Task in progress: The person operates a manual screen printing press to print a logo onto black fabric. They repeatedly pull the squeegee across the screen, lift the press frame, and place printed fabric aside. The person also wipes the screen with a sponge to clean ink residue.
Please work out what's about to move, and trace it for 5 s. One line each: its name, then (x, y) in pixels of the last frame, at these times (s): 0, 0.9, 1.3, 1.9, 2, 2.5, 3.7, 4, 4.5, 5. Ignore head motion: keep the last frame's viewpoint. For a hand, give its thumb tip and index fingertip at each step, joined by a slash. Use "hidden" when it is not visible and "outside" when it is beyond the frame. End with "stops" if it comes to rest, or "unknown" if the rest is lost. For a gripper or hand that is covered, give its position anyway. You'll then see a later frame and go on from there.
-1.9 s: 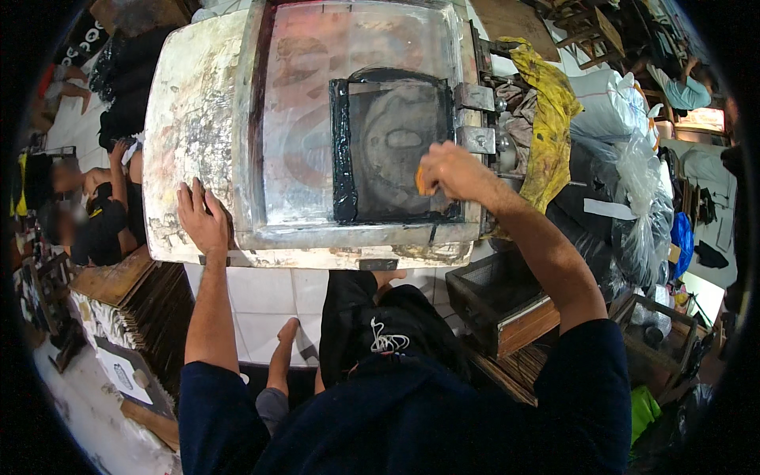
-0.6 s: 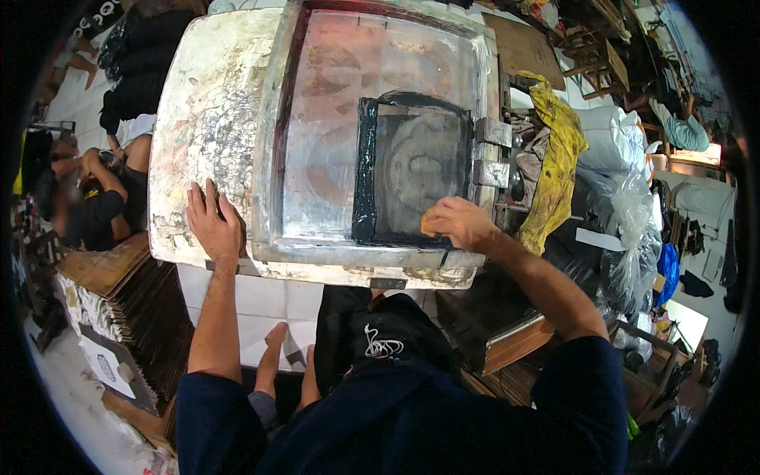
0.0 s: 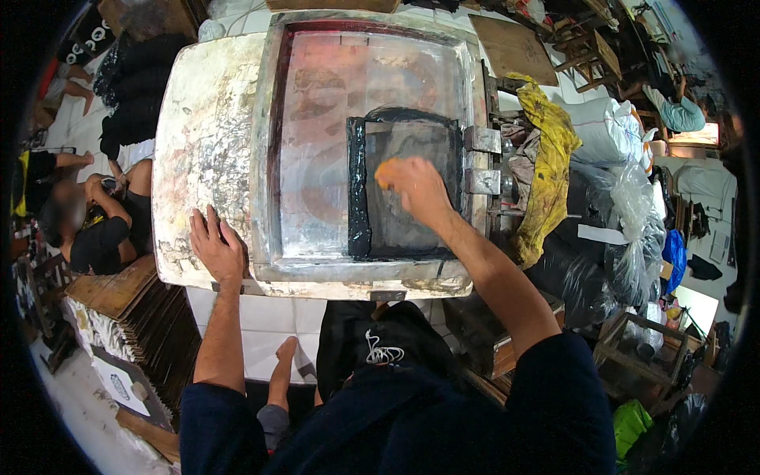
orange sponge: (387, 173) (436, 155) (390, 109) (399, 115) (405, 138) (426, 116) (431, 129) (429, 118) (395, 120) (393, 124)
right hand: (398, 176)/(383, 167) (431, 147)/(434, 137) (404, 115)/(399, 97) (406, 128)/(407, 115) (409, 144)/(411, 128) (428, 122)/(436, 102) (423, 128)/(414, 117) (427, 130)/(420, 110) (419, 123)/(403, 114) (402, 121)/(385, 115)

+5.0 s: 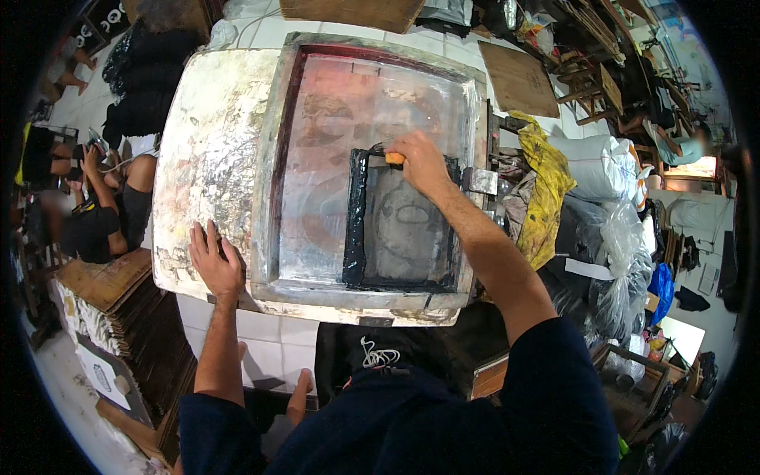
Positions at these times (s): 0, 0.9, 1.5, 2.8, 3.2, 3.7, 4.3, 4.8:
orange sponge: (395, 157) (390, 165) (384, 274) (424, 257) (418, 165) (420, 140) (441, 173) (503, 203)
right hand: (405, 154)/(388, 146) (404, 172)/(387, 163) (395, 271)/(377, 268) (435, 260)/(423, 249) (427, 175)/(420, 164) (428, 159)/(421, 147) (438, 174)/(443, 161) (507, 203)/(524, 193)

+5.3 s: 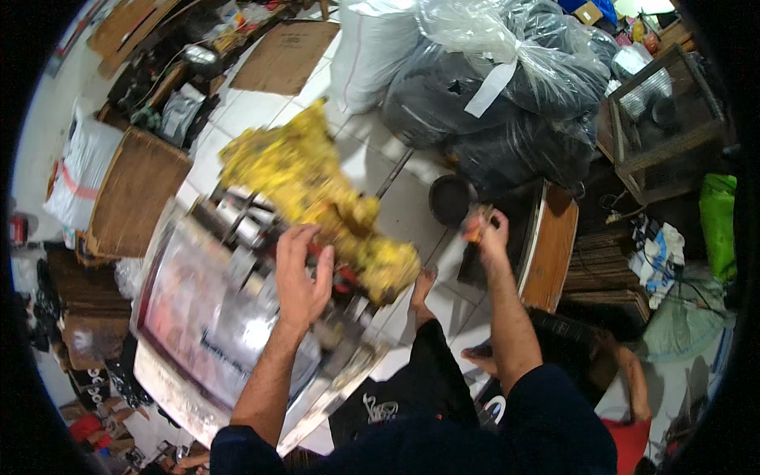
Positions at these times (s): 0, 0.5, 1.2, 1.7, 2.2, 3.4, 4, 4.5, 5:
orange sponge: (476, 226) (453, 222) hidden hidden hidden hidden (480, 196) (415, 172) (165, 254)
ink-stained printing screen frame: (214, 323) (214, 323) (214, 323) (214, 323) (214, 323) (214, 323) (214, 323) (243, 306) (211, 337)
left hand: (322, 255)/(308, 230) (330, 213)/(316, 220) (300, 242)/(283, 248) (294, 245)/(270, 252) (324, 226)/(291, 232) (325, 213)/(324, 220) (365, 229)/(339, 202) (256, 410)/(260, 421) (220, 465)/(237, 460)
right hand: (479, 217)/(487, 213) (449, 215)/(455, 213) (445, 225)/(447, 225) (447, 223)/(451, 219) (449, 211)/(454, 206) (460, 203)/(463, 213) (480, 187)/(473, 187) (434, 159)/(416, 137) (177, 263)/(165, 245)

